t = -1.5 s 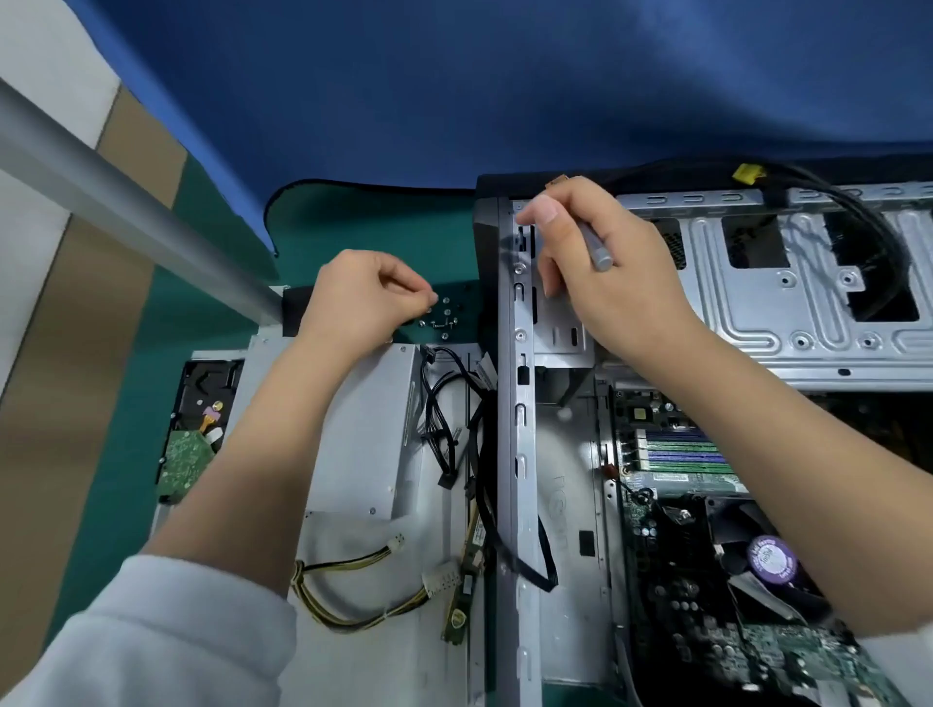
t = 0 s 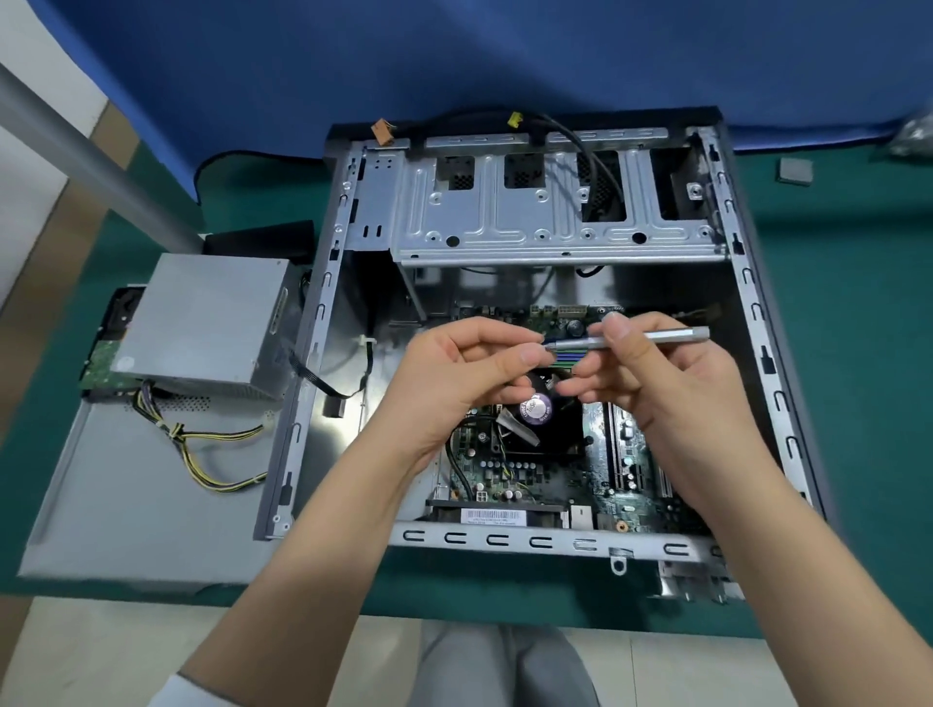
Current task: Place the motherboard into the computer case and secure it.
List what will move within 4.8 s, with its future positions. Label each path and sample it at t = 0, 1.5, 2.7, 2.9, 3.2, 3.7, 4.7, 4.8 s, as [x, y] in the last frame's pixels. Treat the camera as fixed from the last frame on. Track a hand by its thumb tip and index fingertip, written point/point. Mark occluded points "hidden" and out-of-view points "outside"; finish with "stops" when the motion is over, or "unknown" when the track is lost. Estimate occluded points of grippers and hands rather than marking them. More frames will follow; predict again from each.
silver screwdriver: [630, 338] [656, 331] hidden hidden hidden [463, 461] hidden hidden
small metal screw: [545, 346] [559, 321] hidden hidden hidden hidden hidden hidden
left hand: [547, 357]/[548, 340] [556, 475]/[585, 440] [391, 399]/[342, 417] stops
right hand: [609, 322]/[591, 338] [649, 311]/[641, 317] [448, 473]/[442, 470] [445, 476]/[439, 471] [446, 478]/[441, 473] [442, 481]/[435, 473] [453, 455]/[440, 451] [472, 444]/[435, 445]

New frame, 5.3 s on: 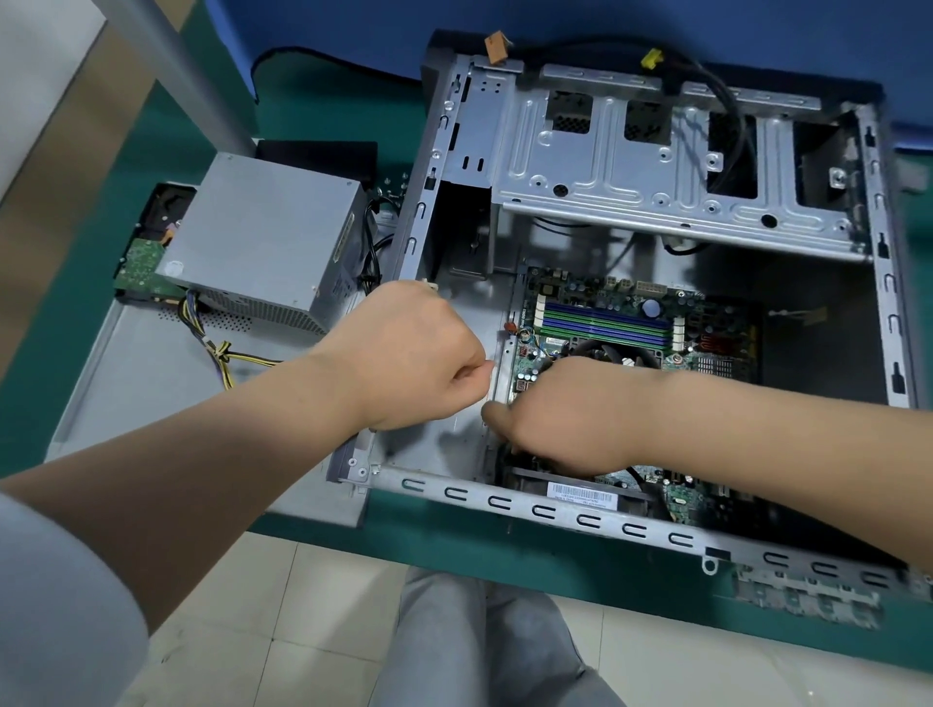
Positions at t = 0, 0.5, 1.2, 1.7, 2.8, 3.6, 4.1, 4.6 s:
silver screwdriver: hidden hidden hidden hidden [594, 271] [506, 57] [498, 71] [499, 73]
left hand: [477, 350]/[427, 364] [484, 349]/[427, 363] [488, 349]/[426, 361] [488, 351]/[428, 365] [508, 285]/[515, 262] [354, 147]/[364, 144] [407, 194]/[407, 189] [396, 163]/[395, 160]
right hand: [540, 420]/[504, 411] [540, 412]/[502, 409] [524, 427]/[534, 427] [542, 412]/[515, 413] [623, 257]/[616, 270] [478, 32]/[456, 35] [474, 54]/[452, 56] [472, 55]/[451, 59]

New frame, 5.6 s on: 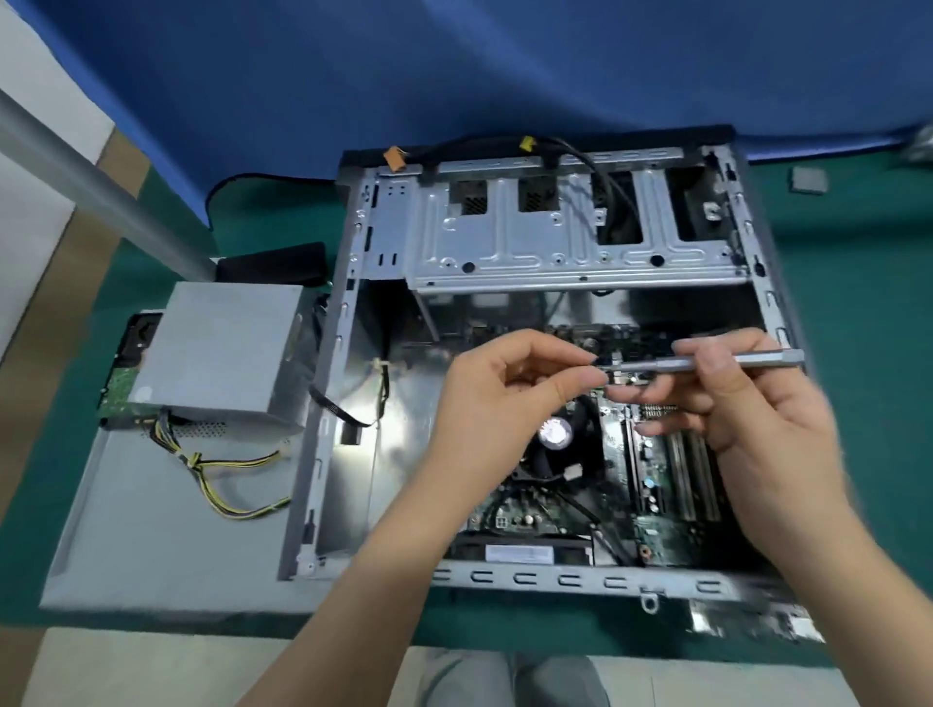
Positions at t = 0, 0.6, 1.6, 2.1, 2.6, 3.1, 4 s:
silver screwdriver: [700, 361] [720, 380] [690, 381] [686, 430] [679, 481] [674, 521] [671, 526]
small metal screw: [602, 367] [621, 378] [592, 373] [604, 427] hidden hidden hidden
left hand: [602, 375]/[597, 363] [628, 383]/[622, 364] [616, 383]/[617, 355] [560, 369]/[558, 350] [600, 391]/[576, 386] stops
right hand: [710, 346]/[679, 354] [713, 368]/[692, 376] [681, 376]/[673, 375] [649, 439]/[662, 436] [659, 526]/[669, 513] [660, 524]/[669, 514] [657, 526]/[660, 516]

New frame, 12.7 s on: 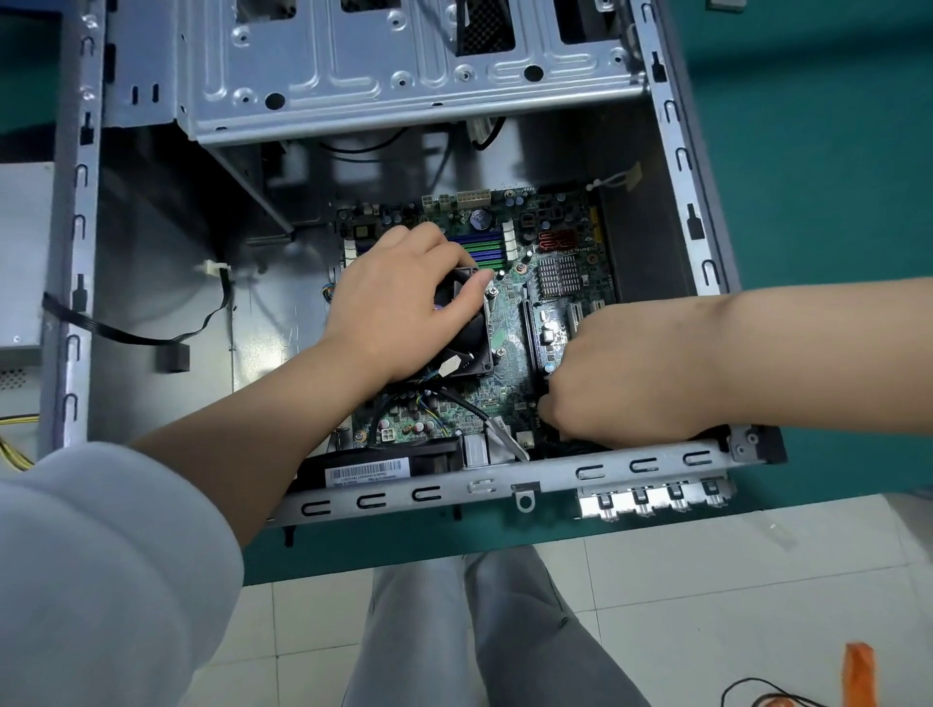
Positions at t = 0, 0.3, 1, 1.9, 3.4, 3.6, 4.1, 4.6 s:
silver screwdriver: hidden hidden [513, 280] [12, 392] hidden hidden [83, 430] [83, 430]
green RAM stick: hidden hidden hidden [114, 424] hidden [101, 342] [29, 140] [550, 200]
left hand: [484, 265]/[466, 269] [485, 266]/[467, 270] [470, 252]/[470, 239] [27, 361]/outside [136, 379]/[166, 388] [84, 358]/[91, 384] [91, 189]/[102, 188] [323, 255]/[322, 260]
right hand: [536, 413]/[579, 404] [533, 415]/[578, 405] [516, 261]/[553, 274] [22, 233]/[132, 284] [60, 240]/[133, 289] [55, 241]/[143, 278] [82, 282]/[108, 250] [541, 240]/[535, 291]

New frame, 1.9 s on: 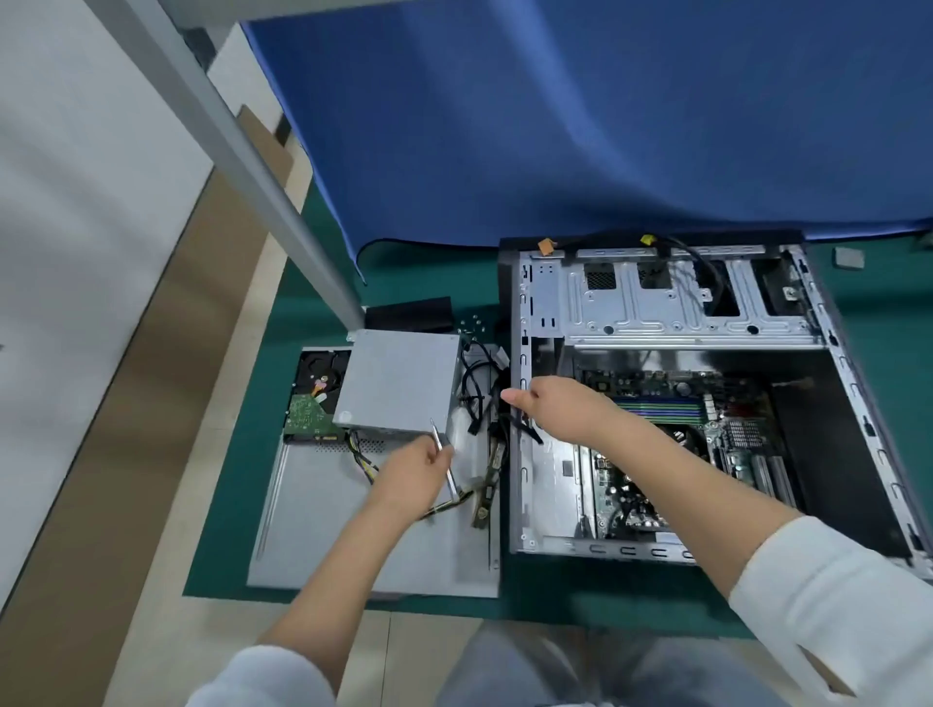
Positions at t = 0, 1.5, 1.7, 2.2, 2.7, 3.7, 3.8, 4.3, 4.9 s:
silver screwdriver: [443, 459] hidden hidden [424, 487] stops
green RAM stick: [488, 487] hidden [487, 439] [584, 369] [749, 391] [727, 383] [725, 384] [702, 400] [722, 388]
left hand: [447, 443]/[434, 469] [475, 461]/[481, 469] [469, 445]/[476, 461] [585, 384]/[582, 382] [604, 405]/[593, 405] [588, 399]/[578, 407] [588, 395]/[581, 406] [686, 398]/[658, 376] [655, 381]/[666, 369]
right hand: [502, 386]/[539, 415] [504, 388]/[533, 416] [507, 390]/[528, 409] [581, 423]/[584, 409] [739, 413]/[738, 445] [713, 397]/[730, 416] [717, 397]/[732, 415] [721, 417]/[712, 416] [743, 404]/[738, 379]

